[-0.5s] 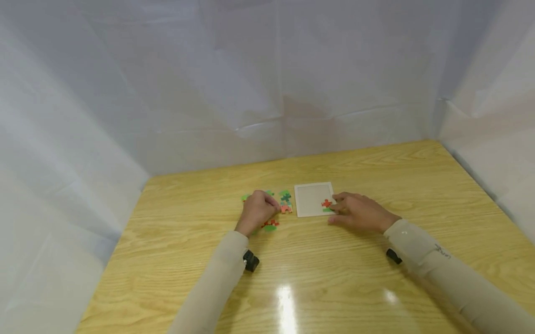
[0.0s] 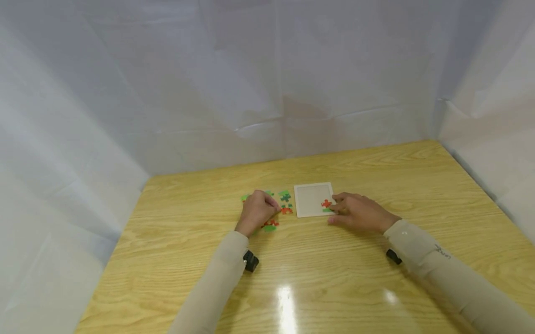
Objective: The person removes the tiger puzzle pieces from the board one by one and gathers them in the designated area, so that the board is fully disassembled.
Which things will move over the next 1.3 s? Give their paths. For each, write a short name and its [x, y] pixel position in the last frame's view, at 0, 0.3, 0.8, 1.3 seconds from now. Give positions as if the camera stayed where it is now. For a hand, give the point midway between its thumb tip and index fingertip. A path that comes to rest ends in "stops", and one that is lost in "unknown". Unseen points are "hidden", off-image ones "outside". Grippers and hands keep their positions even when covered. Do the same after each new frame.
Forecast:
left hand: [273, 208] [279, 205] [298, 203] [313, 205]

